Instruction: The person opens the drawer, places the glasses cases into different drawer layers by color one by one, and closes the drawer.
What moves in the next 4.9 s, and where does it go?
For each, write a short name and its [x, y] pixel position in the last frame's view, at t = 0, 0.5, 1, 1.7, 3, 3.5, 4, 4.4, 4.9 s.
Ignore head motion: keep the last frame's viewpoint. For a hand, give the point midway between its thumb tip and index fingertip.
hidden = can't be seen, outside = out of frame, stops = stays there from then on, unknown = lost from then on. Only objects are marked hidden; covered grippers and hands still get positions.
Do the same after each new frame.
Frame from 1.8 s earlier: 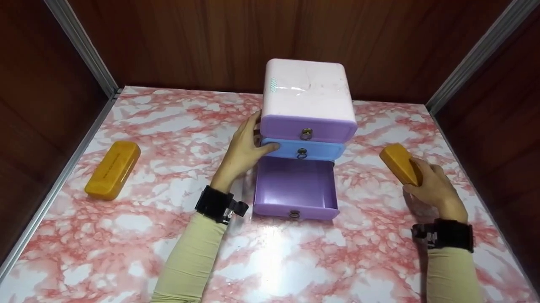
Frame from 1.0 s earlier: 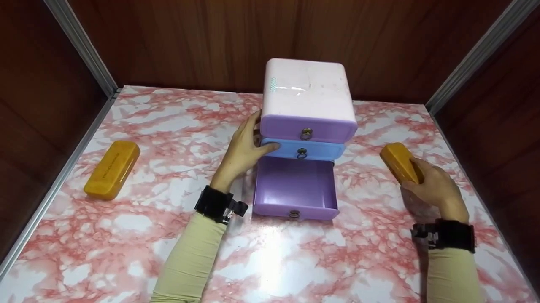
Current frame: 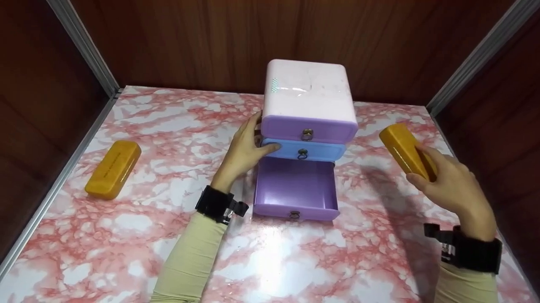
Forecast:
yellow glasses case: [409, 154] [391, 169] [368, 179] [336, 187] [315, 181] stops
right hand: [415, 157] [397, 171] [377, 181] [344, 186] [322, 182] [319, 182] stops

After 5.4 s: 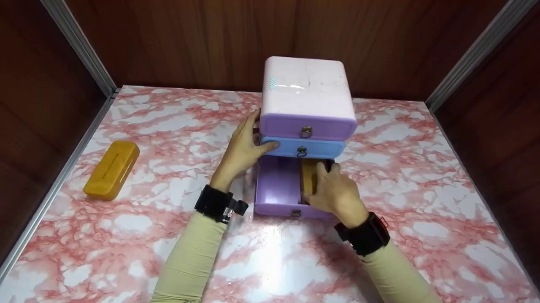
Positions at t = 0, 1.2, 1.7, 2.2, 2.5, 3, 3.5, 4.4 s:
right hand: [317, 179] [354, 147] [359, 126] [352, 127] [349, 127] [339, 130] [333, 135] [333, 133]

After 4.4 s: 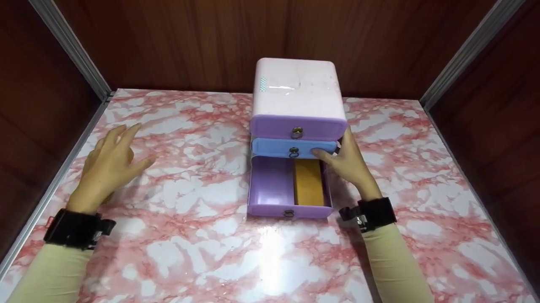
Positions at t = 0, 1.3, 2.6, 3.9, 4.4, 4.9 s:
yellow glasses case: hidden [109, 172] [129, 173] [200, 177] [232, 184] [252, 187]
left hand: [152, 139] [122, 171] [137, 171] [205, 182] [237, 189] [258, 191]

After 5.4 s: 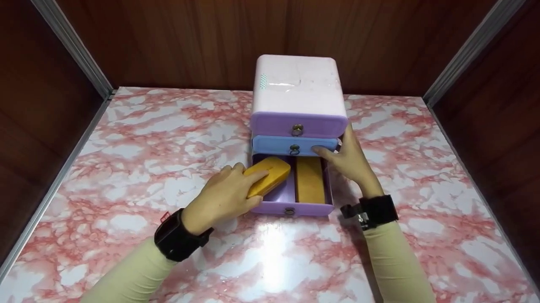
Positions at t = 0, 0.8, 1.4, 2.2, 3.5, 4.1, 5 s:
yellow glasses case: [262, 179] [269, 174] [272, 174] [274, 175] stops
left hand: [270, 182] [277, 178] [282, 175] [288, 175] [285, 180] [292, 190] [292, 220]

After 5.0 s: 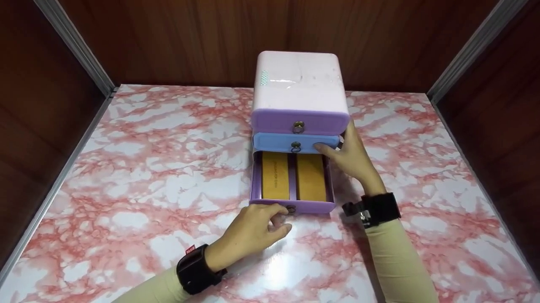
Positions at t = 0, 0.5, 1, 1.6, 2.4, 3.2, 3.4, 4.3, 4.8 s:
purple plastic drawer with ring pull: [293, 184] [293, 184] [292, 184] [292, 184] [292, 176] [292, 167] [292, 165] [292, 160] [291, 158]
left hand: [293, 218] [293, 215] [298, 216] [301, 211] [302, 199] [300, 181] [300, 178] [300, 168] [300, 164]

